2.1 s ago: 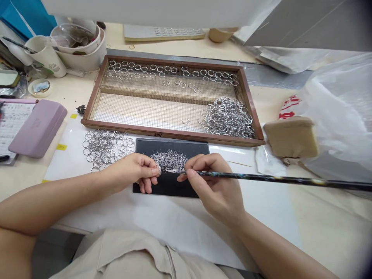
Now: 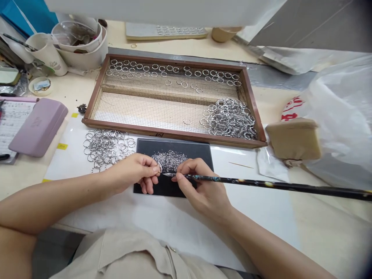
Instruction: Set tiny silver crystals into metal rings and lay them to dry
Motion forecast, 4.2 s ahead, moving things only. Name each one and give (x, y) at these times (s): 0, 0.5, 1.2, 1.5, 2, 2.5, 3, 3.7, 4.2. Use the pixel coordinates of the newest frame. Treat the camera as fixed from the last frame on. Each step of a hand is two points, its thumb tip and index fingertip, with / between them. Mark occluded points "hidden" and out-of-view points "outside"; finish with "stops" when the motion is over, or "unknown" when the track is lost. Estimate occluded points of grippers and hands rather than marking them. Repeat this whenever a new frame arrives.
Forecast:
long patterned wax picker pencil: (256, 183) (255, 186) (252, 213) (249, 215) (248, 216) (247, 217) (260, 189) (258, 194) (234, 221)
right hand: (178, 174)/(183, 178) (181, 175)/(187, 178) (188, 182)/(195, 190) (186, 185)/(193, 191) (184, 184)/(192, 189) (185, 186)/(192, 191) (183, 173)/(189, 179) (183, 176)/(190, 181) (185, 191)/(190, 196)

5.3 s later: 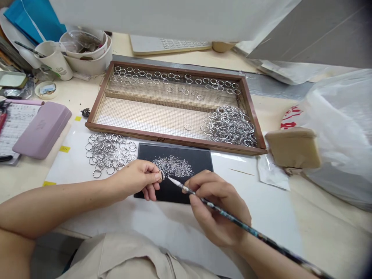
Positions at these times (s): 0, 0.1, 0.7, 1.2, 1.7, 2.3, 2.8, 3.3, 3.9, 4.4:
long patterned wax picker pencil: (244, 226) (257, 217) (256, 201) (255, 195) (255, 196) (259, 201) (247, 221) (244, 223) (241, 223) (239, 224)
right hand: (190, 193)/(196, 197) (189, 187)/(196, 191) (183, 181)/(190, 184) (184, 179)/(190, 184) (185, 179)/(191, 184) (189, 181)/(195, 186) (189, 192)/(196, 197) (188, 193)/(195, 199) stops

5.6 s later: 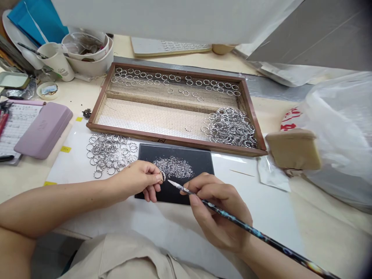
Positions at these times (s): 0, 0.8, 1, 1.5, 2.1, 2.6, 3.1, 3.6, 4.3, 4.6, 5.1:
long patterned wax picker pencil: (245, 226) (259, 200) (259, 203) (254, 215) (252, 216) (252, 217) (253, 217) (259, 198) (257, 198) (259, 204) (256, 197)
right hand: (191, 194)/(199, 200) (182, 180)/(188, 186) (184, 181)/(190, 186) (190, 186)/(198, 191) (190, 187)/(197, 192) (189, 187)/(196, 192) (190, 187)/(198, 192) (191, 178)/(197, 184) (183, 179)/(189, 183) (193, 180)/(199, 186) (183, 179)/(189, 184)

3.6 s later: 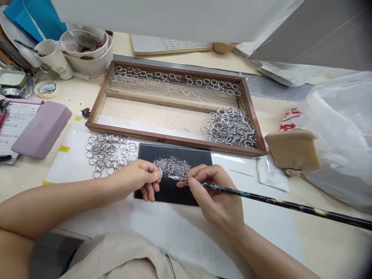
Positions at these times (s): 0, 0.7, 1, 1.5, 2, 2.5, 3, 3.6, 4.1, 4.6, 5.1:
long patterned wax picker pencil: (259, 198) (257, 198) (260, 204) (256, 198) (255, 198) (256, 213) (255, 214) (255, 215) (258, 203) (256, 199) (255, 202)
right hand: (190, 178)/(197, 184) (183, 179)/(188, 183) (192, 181)/(199, 187) (183, 179)/(188, 184) (183, 178)/(189, 183) (192, 187)/(200, 194) (190, 187)/(197, 193) (189, 186)/(196, 193) (185, 180)/(191, 185) (182, 178)/(187, 183) (187, 180)/(193, 186)

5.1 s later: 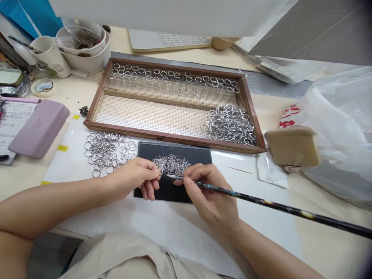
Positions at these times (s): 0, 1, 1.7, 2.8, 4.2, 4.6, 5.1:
long patterned wax picker pencil: (256, 200) (244, 220) (252, 211) (240, 220) (223, 226) (249, 207) (248, 206)
right hand: (187, 178)/(193, 184) (188, 188)/(196, 196) (185, 182)/(191, 187) (189, 188)/(196, 195) (183, 193)/(189, 198) (180, 181)/(186, 185) (180, 181)/(186, 186)

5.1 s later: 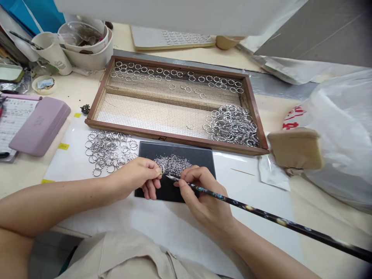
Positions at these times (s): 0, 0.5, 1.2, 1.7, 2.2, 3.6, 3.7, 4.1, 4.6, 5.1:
long patterned wax picker pencil: (251, 208) (216, 230) (265, 217) (271, 199) (271, 199) (265, 178) (264, 178) (263, 178) (269, 204) (267, 206)
right hand: (182, 182)/(188, 187) (184, 198)/(189, 209) (196, 187)/(203, 187) (195, 182)/(209, 182) (194, 183)/(208, 183) (183, 173)/(186, 171) (181, 174)/(184, 171) (181, 174)/(183, 170) (196, 183)/(212, 187) (191, 184)/(206, 188)

